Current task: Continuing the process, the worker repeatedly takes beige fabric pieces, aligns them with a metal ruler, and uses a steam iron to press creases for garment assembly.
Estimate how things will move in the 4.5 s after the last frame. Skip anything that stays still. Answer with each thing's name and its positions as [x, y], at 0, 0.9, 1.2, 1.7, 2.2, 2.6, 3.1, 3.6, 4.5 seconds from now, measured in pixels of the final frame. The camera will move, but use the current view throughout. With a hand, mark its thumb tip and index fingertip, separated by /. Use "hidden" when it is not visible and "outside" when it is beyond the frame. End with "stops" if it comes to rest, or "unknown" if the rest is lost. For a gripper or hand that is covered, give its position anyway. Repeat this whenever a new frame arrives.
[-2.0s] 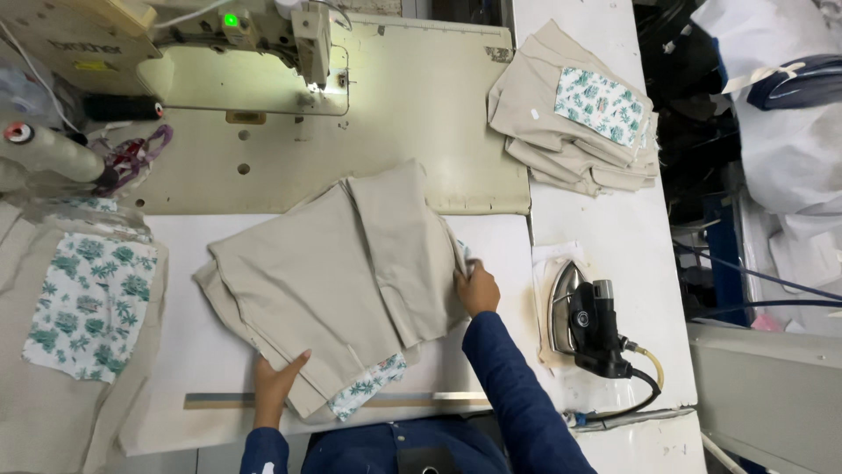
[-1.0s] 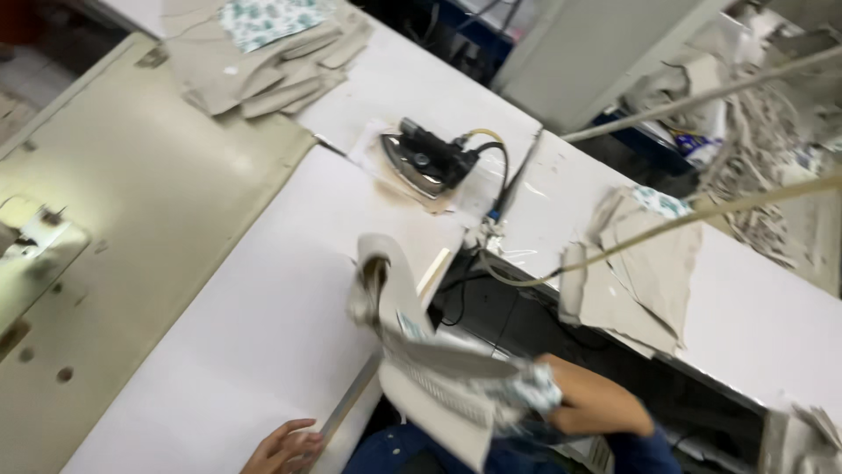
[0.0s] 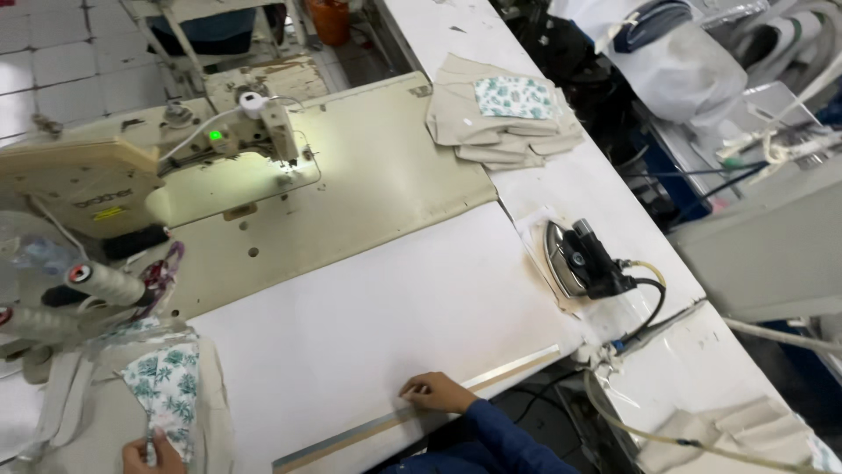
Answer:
beige shorts with leaf-print pockets: [151, 402] [357, 359] [373, 338] [348, 232] [366, 303] [376, 309] stops
long metal ruler: [410, 412] [410, 412] [410, 412] [410, 412] [410, 412] [419, 405] [379, 353] [380, 358] [388, 356]
right hand: [409, 403]/[403, 405] [453, 376]/[469, 377] [484, 299]/[482, 303] [521, 152]/[502, 150] [506, 296]/[523, 301] [471, 395]/[476, 383] [498, 329]/[490, 321] [509, 326]/[513, 321] [570, 229]/[572, 246]

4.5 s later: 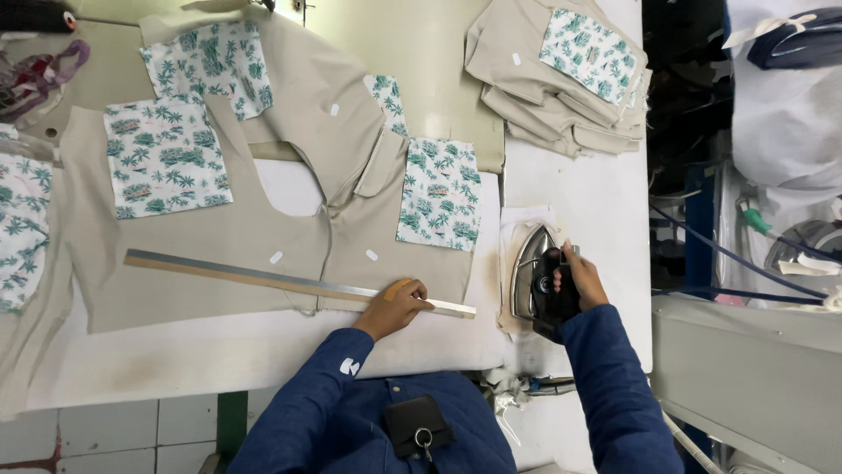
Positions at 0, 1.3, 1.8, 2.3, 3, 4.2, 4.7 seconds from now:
long metal ruler: [300, 283] [311, 281] [316, 286] [309, 292] [317, 288] [325, 289] [325, 289]
black steam iron: [543, 283] [393, 326] [364, 331] [328, 321] [220, 320] [97, 317] [252, 315]
left hand: [422, 313]/[428, 318] [320, 309]/[324, 305] [325, 300]/[322, 302] [276, 305]/[271, 303] [173, 315]/[162, 315] outside [182, 275]/[189, 266]
right hand: [564, 245]/[556, 263] [369, 340]/[387, 331] [339, 345]/[360, 339] [296, 338]/[323, 328] [184, 351]/[225, 340] [45, 354]/[101, 338] [216, 322]/[253, 312]

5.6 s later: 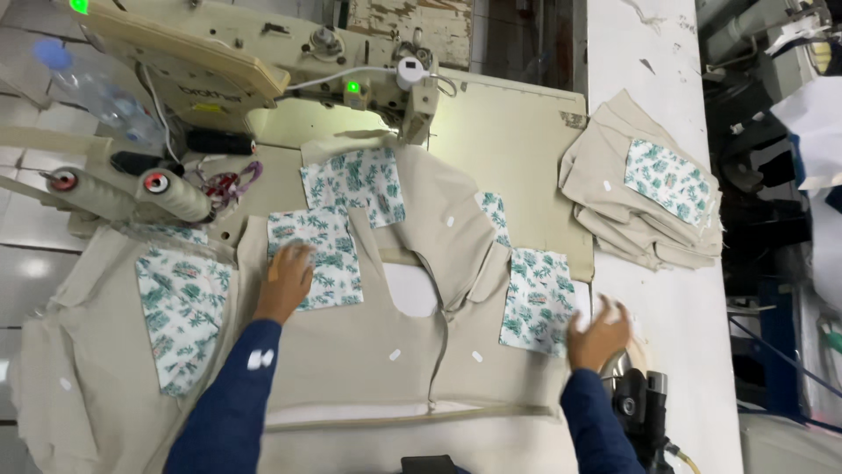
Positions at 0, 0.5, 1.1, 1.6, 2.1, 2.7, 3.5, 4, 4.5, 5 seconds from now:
beige shorts with leaf-print pockets: [421, 327] [414, 319] [426, 341] [494, 330] [409, 394] [401, 304] [395, 334] stops
long metal ruler: [405, 417] [398, 420] [389, 425] [389, 425] [389, 425] [389, 425] [389, 425] [367, 419] [399, 389] [422, 390]
left hand: [317, 277]/[319, 261] [259, 294]/[273, 280] [482, 362]/[470, 354] [405, 318]/[404, 276] [261, 349]/[234, 349] [256, 362]/[239, 366] [254, 412]/[237, 413] [346, 435]/[337, 427] [411, 402]/[397, 390] [429, 406]/[424, 395]
right hand: [577, 322]/[600, 309] [365, 230]/[365, 223] [446, 428]/[449, 411] [692, 470]/outside [616, 331]/[624, 334] [527, 353]/[543, 355] [518, 407]/[522, 389] [418, 443]/[415, 429] [516, 417]/[517, 408] [544, 421]/[545, 412]

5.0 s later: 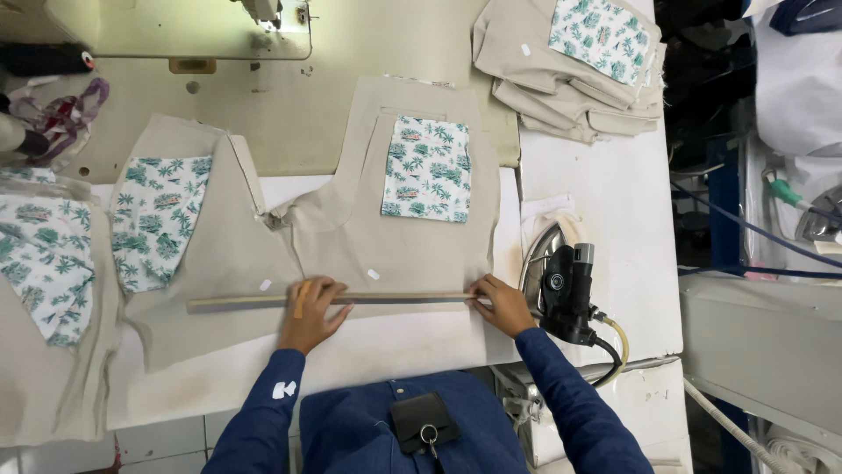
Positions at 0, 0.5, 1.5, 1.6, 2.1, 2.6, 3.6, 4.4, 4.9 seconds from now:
black steam iron: [558, 284] [558, 284] [558, 284] [558, 284] [557, 282] [533, 317] [414, 332] [403, 332] [378, 330]
left hand: [349, 312]/[342, 302] [371, 324]/[363, 309] [460, 305]/[465, 308] [461, 306]/[465, 308] [460, 307]/[466, 311] [459, 305]/[466, 309] [354, 317]/[345, 315] [313, 325]/[313, 321] [315, 313]/[315, 317]
right hand: [473, 310]/[474, 301] [486, 324]/[468, 310] [494, 311]/[487, 293] [498, 317]/[489, 299] [578, 254]/[590, 265] [515, 337]/[535, 329] [393, 358]/[420, 346] [378, 353]/[408, 346] [353, 358]/[382, 348]

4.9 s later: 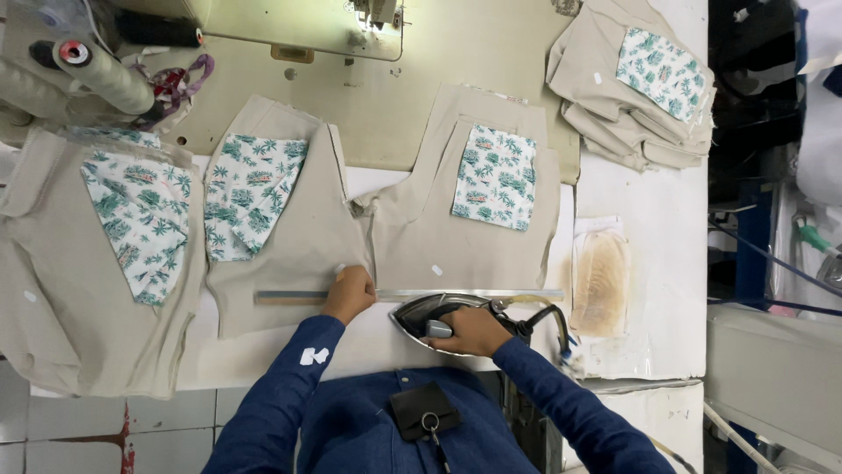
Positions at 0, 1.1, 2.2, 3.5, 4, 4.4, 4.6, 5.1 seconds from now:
beige shorts with leaf-print pockets: [379, 240] [379, 240] [379, 240] [379, 240] [379, 240] [379, 240] [379, 240] [388, 192]
long metal ruler: [408, 295] [422, 282] [406, 291] [416, 283] [405, 284] [370, 344] stops
black steam iron: [447, 324] [372, 324] [266, 340] [383, 331] [620, 331] [607, 292] stops
left hand: [374, 303]/[373, 306] [320, 321]/[311, 320] [225, 328]/[219, 334] [322, 292]/[323, 289] [378, 303]/[376, 293] [295, 251]/[300, 242] [267, 160]/[276, 137] [285, 119]/[283, 84]
right hand: [426, 347]/[448, 341] [358, 346]/[385, 337] [262, 358]/[300, 345] [348, 335]/[384, 331] [624, 298]/[612, 331] [604, 238]/[631, 225] [510, 163]/[510, 138] [482, 107]/[491, 75]

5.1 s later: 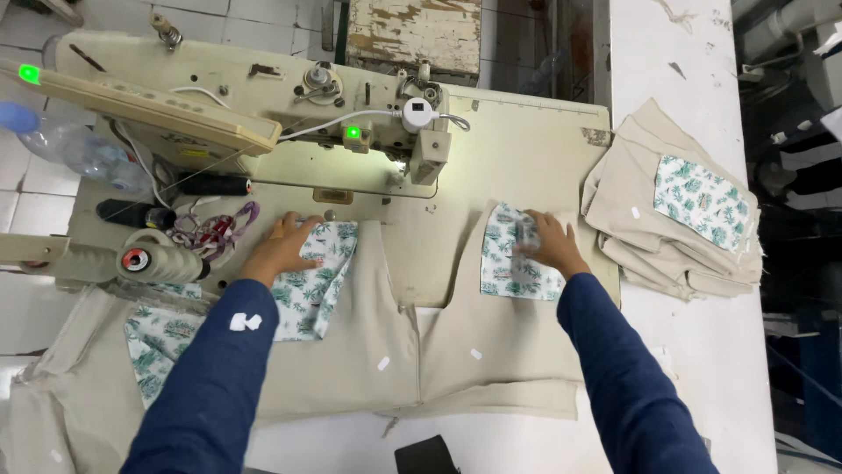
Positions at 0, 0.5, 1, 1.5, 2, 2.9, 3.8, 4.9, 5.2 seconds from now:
beige shorts with leaf-print pockets: [421, 336] [404, 363] [388, 398] [405, 406] [429, 376] [429, 376] [430, 401] outside outside
black steam iron: outside outside outside outside outside [587, 401] [681, 456] stops
left hand: [323, 265]/[323, 231] [263, 303]/[256, 283] outside outside/[386, 469] outside/[420, 470] outside/[419, 458] outside [333, 459]/[343, 437] [266, 399]/[262, 393]
right hand: [518, 249]/[527, 218] [518, 342]/[502, 324] outside [509, 438]/[506, 456] [673, 447]/[681, 457] [570, 374]/[585, 390] [566, 418]/[559, 394] outside outside

